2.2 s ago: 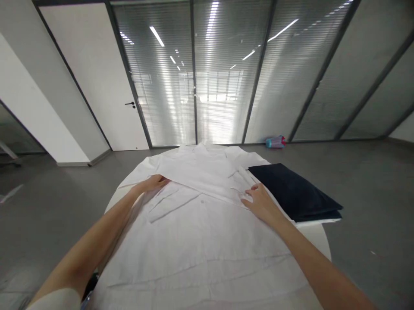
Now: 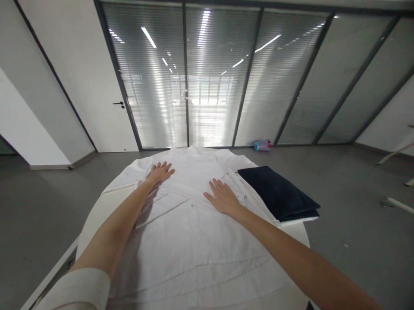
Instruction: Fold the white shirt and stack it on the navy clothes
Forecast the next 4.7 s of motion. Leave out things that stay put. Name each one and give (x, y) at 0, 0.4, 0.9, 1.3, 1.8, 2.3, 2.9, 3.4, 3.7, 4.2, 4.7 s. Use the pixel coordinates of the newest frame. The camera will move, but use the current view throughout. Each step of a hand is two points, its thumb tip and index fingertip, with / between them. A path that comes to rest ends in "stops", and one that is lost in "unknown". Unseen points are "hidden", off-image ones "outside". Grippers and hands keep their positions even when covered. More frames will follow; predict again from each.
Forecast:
left hand: (173, 171)/(171, 164) (173, 171)/(171, 164) (173, 171)/(170, 164) (174, 160)/(172, 158) (176, 152)/(174, 150) (177, 157)/(178, 155) (172, 161)/(172, 156) (172, 162)/(171, 155) (170, 164)/(172, 157) (166, 164)/(169, 157) (185, 165)/(182, 159)
right hand: (204, 194)/(210, 183) (219, 203)/(225, 189) (219, 203)/(224, 189) (219, 203)/(222, 190) (209, 184)/(207, 173) (194, 154)/(199, 150) (199, 161)/(197, 156) (197, 160)/(198, 156) (201, 158)/(199, 159) (204, 160)/(203, 159) (187, 163)/(191, 159)

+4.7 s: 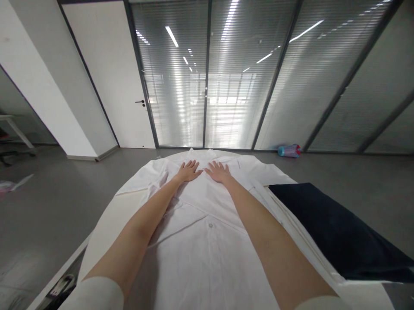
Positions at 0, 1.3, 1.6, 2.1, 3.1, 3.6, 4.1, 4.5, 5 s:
white button-up shirt: (207, 220) (217, 218) (218, 218) (205, 217) (196, 223) (197, 222) (196, 222) (198, 223) (205, 222)
left hand: (202, 171)/(199, 163) outside/(353, 300) (327, 297)/(342, 298) (288, 302)/(271, 294) outside (229, 291)/(235, 268) (229, 298)/(241, 267) (207, 179)/(208, 175) (224, 168)/(222, 166)
right hand: (205, 169)/(209, 164) (248, 166)/(249, 165) (247, 168)/(248, 167) (235, 169)/(239, 169) (205, 164)/(205, 165) (196, 164)/(201, 161) (206, 153)/(205, 152) (210, 182)/(214, 186) (227, 169)/(229, 173)

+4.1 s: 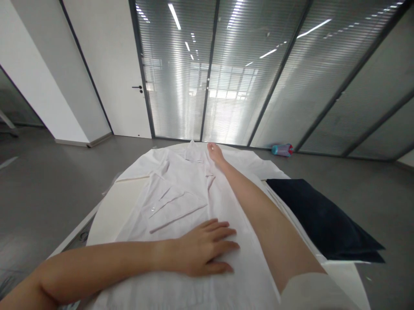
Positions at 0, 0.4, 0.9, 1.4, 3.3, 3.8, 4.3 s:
left hand: (231, 273)/(242, 249) (209, 170)/(210, 167) (227, 161)/(224, 158) (224, 176)/(225, 171) (228, 270)/(232, 274) (229, 295)/(231, 281) (227, 306)/(222, 259)
right hand: (209, 145)/(207, 144) (212, 174)/(216, 177) (229, 162)/(231, 165) (249, 173)/(254, 173) (208, 170)/(211, 167) (200, 177)/(200, 169) unknown

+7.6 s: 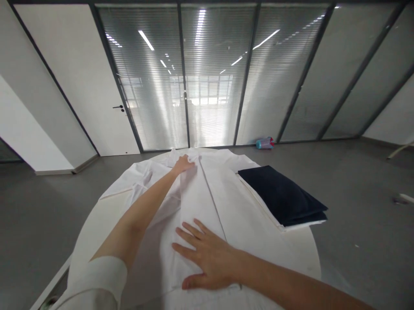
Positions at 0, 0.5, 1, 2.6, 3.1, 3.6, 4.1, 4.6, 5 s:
white button-up shirt: (189, 211) (195, 206) (193, 207) (172, 214) (175, 214) (187, 214) stops
right hand: (183, 292)/(171, 246) (185, 291)/(174, 246) (185, 291)/(175, 246) (83, 302)/(94, 301) (101, 281)/(115, 284) (180, 269)/(190, 279) (191, 298)/(201, 288) outside/(189, 291) (189, 295)/(195, 291)

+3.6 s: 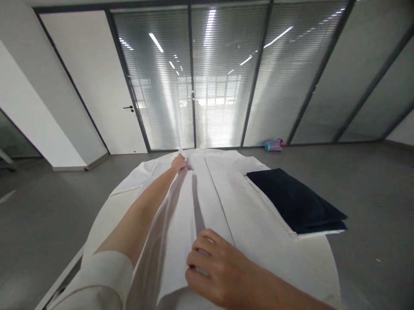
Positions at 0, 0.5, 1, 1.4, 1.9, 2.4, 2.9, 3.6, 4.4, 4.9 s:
left hand: (188, 165)/(185, 160) (189, 163)/(188, 161) (202, 180)/(201, 171) (191, 163)/(190, 159) (193, 166)/(192, 163) (192, 161)/(193, 158) (186, 158)/(185, 154) (207, 204)/(214, 193) (153, 252)/(181, 246) (155, 249)/(184, 240)
right hand: (188, 270)/(198, 280) (199, 300)/(208, 291) outside/(196, 292) (196, 296)/(203, 293) (196, 303)/(203, 302) (193, 307)/(201, 302) (193, 309)/(201, 307) (211, 235)/(210, 244) (246, 250)/(226, 247) (231, 235)/(214, 230)

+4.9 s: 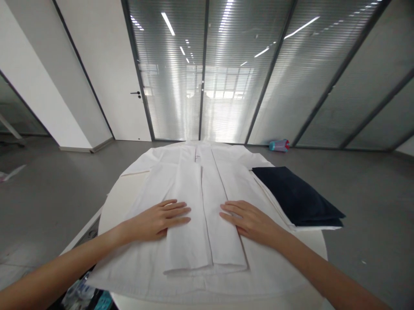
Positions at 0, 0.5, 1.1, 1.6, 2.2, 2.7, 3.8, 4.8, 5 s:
white button-up shirt: (204, 205) (202, 181) (201, 180) (201, 179) (200, 180) (201, 177) (200, 207) (200, 223) (200, 224)
right hand: (234, 221)/(219, 215) (224, 193)/(218, 196) (224, 191)/(224, 181) (203, 186)/(202, 176) (217, 203)/(216, 187) (226, 199)/(225, 202) (211, 159)/(213, 158) (229, 193)/(220, 190) (228, 200)/(231, 205)

